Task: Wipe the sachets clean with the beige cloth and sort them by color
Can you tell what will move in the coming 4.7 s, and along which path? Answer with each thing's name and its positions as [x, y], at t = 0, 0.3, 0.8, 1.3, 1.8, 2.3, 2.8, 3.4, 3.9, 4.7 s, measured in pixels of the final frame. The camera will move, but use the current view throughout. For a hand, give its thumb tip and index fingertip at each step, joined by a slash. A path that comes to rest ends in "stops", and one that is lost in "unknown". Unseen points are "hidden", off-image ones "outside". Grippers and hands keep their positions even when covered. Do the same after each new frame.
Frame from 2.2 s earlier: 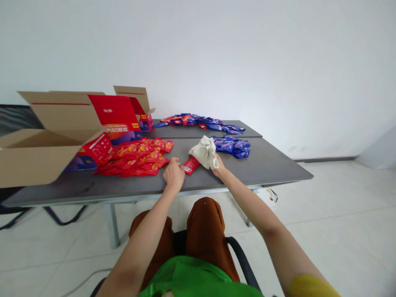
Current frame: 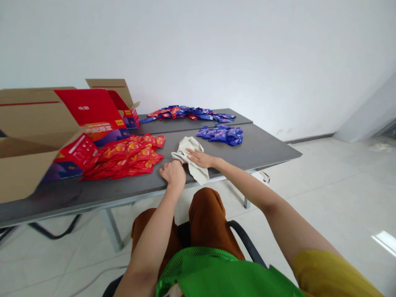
beige cloth: [192, 158] [187, 152] [189, 155] [190, 157] [183, 151] [188, 156] [188, 156] [186, 152] [186, 153] [194, 152]
red sachet: hidden hidden hidden hidden [185, 166] hidden hidden hidden hidden [179, 152]
right hand: [186, 157]/[182, 153] [181, 150]/[180, 150] [185, 153]/[182, 150] [185, 159]/[181, 161] [178, 152]/[176, 153] [185, 153]/[180, 150] [188, 161]/[179, 156] [183, 152]/[177, 148] [183, 153]/[178, 150] [191, 157]/[184, 150]

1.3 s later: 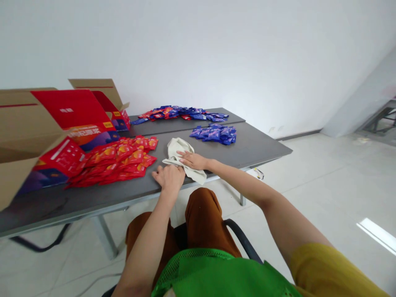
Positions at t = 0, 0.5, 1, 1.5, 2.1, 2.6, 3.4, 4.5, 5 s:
beige cloth: [184, 158] [177, 152] [182, 158] [183, 157] [180, 154] [180, 154] [188, 153] [198, 160] [199, 160]
red sachet: hidden [180, 167] hidden hidden hidden hidden [172, 153] [169, 159] [145, 138]
left hand: [176, 168]/[173, 171] [172, 169]/[174, 169] [173, 168]/[176, 170] [174, 168]/[176, 170] [172, 168]/[175, 168] [172, 168]/[175, 169] [173, 170]/[172, 165] [169, 162]/[161, 158] [140, 147]/[133, 139]
right hand: [179, 161]/[175, 162] [172, 153]/[169, 154] [179, 154]/[174, 152] [182, 163]/[173, 158] [177, 154]/[170, 150] [177, 155]/[172, 151] [185, 158]/[178, 151] [190, 171]/[189, 156] [191, 170]/[189, 156]

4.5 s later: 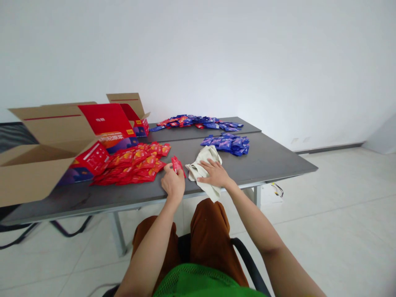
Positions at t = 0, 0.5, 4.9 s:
beige cloth: [206, 170] [206, 170] [191, 166]
red sachet: [178, 166] [157, 146] hidden
left hand: [178, 169]/[170, 165] [152, 153]/[147, 146] [176, 171]/[179, 168]
right hand: [197, 181]/[197, 164] [197, 179]/[198, 165] [179, 169]/[180, 160]

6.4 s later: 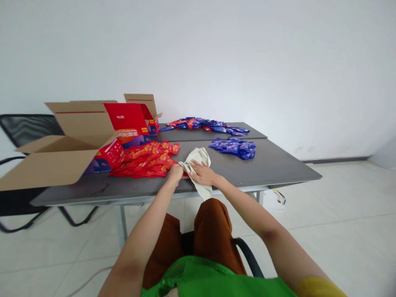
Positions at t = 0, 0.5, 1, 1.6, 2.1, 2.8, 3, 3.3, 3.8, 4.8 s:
beige cloth: [199, 170] [196, 170] [204, 166] [202, 166] [202, 165] [206, 164] [194, 168] [205, 167] [197, 168] [205, 161]
right hand: [189, 174]/[187, 164] [186, 167]/[183, 163] [193, 166]/[191, 162] [192, 171]/[190, 162] [194, 163]/[191, 159] [195, 165]/[193, 160] [187, 169]/[182, 163] [198, 165]/[193, 162] [192, 167]/[185, 163] [198, 159]/[198, 161]

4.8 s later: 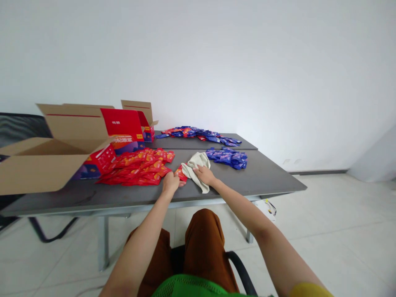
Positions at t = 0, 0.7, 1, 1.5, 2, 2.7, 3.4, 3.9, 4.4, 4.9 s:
beige cloth: [199, 170] [203, 164] [202, 181] [204, 175] [202, 173] [207, 170] [205, 172] [203, 174] [202, 175] [204, 169]
red sachet: [181, 176] [186, 170] [186, 172] [186, 174] [185, 177] [187, 175] [186, 174] [187, 177] [189, 180] [186, 173]
left hand: [179, 174]/[181, 176] [182, 173]/[182, 172] [189, 176]/[188, 179] [194, 180]/[191, 180] [192, 181]/[190, 178] [189, 179]/[186, 178] stops
right hand: [192, 167]/[192, 170] [222, 147]/[205, 148] [190, 165]/[186, 167] [189, 175]/[185, 170] [187, 169]/[182, 170] [193, 165]/[189, 166] unknown

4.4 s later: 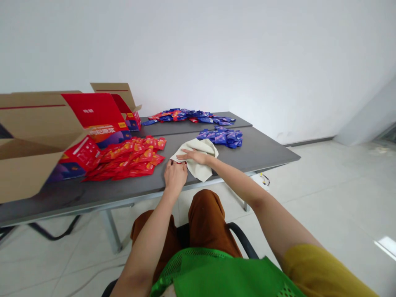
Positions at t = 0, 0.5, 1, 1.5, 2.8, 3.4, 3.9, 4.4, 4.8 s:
red sachet: [184, 165] [180, 158] [180, 157] [177, 162] hidden [181, 157] [178, 160] [181, 161] [181, 160]
right hand: [186, 156]/[177, 160] [188, 153]/[180, 149] [189, 153]/[185, 146] [190, 159]/[181, 158] [188, 160]/[175, 159] [192, 156]/[185, 148] [193, 160]/[182, 158] [194, 161]/[183, 153] [193, 158]/[182, 150]

